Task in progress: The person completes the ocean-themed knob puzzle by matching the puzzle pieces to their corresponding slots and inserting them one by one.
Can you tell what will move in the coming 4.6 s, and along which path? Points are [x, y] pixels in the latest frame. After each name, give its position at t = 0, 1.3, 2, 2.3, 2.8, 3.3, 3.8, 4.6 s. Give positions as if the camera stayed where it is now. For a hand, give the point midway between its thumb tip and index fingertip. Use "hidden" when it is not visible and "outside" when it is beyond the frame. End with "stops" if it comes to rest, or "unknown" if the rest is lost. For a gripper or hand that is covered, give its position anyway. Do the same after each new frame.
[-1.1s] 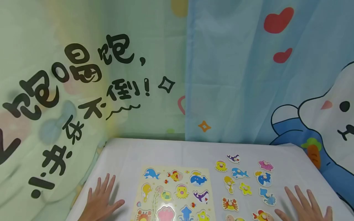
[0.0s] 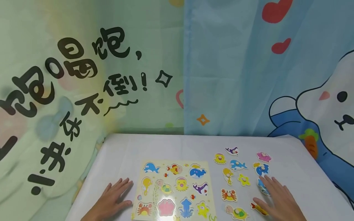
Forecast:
yellow seahorse puzzle piece: [228, 176] [227, 174] [228, 174] [227, 174] [221, 173] [198, 175] [175, 184] [152, 185]
right hand: [259, 184] [234, 173] [232, 173] [232, 172] [226, 170] [205, 173] [183, 182] [163, 182]

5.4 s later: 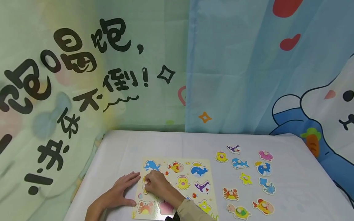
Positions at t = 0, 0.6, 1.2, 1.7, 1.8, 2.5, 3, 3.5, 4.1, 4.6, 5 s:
yellow octopus puzzle piece: [222, 157] [222, 157] [222, 157] [222, 157] [222, 157] [222, 157] [220, 157] [220, 157] [216, 156] [200, 164] [185, 177]
right hand: [156, 181] [155, 182] [156, 181] [166, 181] [177, 174] [225, 150] [226, 153] [226, 154] [222, 153] [206, 160] [193, 172]

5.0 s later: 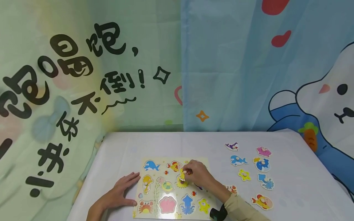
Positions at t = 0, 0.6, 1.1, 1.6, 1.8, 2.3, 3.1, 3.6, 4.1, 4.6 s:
yellow octopus puzzle piece: [184, 175] [180, 182] [180, 182] [181, 182] [181, 183] stops
right hand: [192, 171] [188, 178] [187, 177] [187, 177] [187, 177] [202, 165] [241, 159] [242, 158] [241, 157] [239, 156]

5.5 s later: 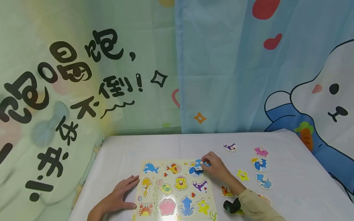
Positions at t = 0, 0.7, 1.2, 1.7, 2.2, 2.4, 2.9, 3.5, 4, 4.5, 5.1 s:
light blue dolphin puzzle piece: [201, 165] [166, 166] [150, 168] stops
right hand: [207, 161] [175, 163] [160, 164] [159, 165] [159, 165] [158, 165] [158, 165] [156, 165] [157, 162] [166, 176] [186, 202]

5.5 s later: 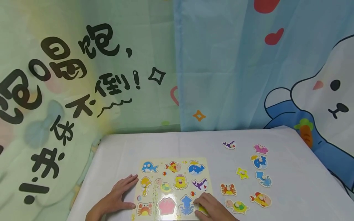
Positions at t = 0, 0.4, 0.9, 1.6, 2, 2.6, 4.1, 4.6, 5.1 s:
pink shell puzzle piece: [261, 149] [261, 149] [260, 149] [259, 148] [258, 148] [236, 147] [167, 201] [165, 206] [165, 206]
right hand: [199, 204] [232, 163] [267, 147] [263, 146] [264, 146] [242, 145] [174, 194] [172, 201] [173, 201]

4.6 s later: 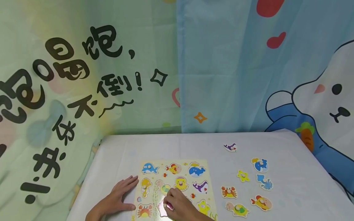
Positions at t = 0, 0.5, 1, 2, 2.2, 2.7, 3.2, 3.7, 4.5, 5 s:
blue spouting whale puzzle piece: [260, 165] [260, 165] [260, 165] [260, 165] [260, 165] [260, 165] [258, 164] [258, 165] [238, 163] [212, 169]
right hand: [172, 202] [173, 203] [173, 203] [177, 208] [186, 208] [228, 166] [265, 162] [265, 162] [245, 160] [220, 166]

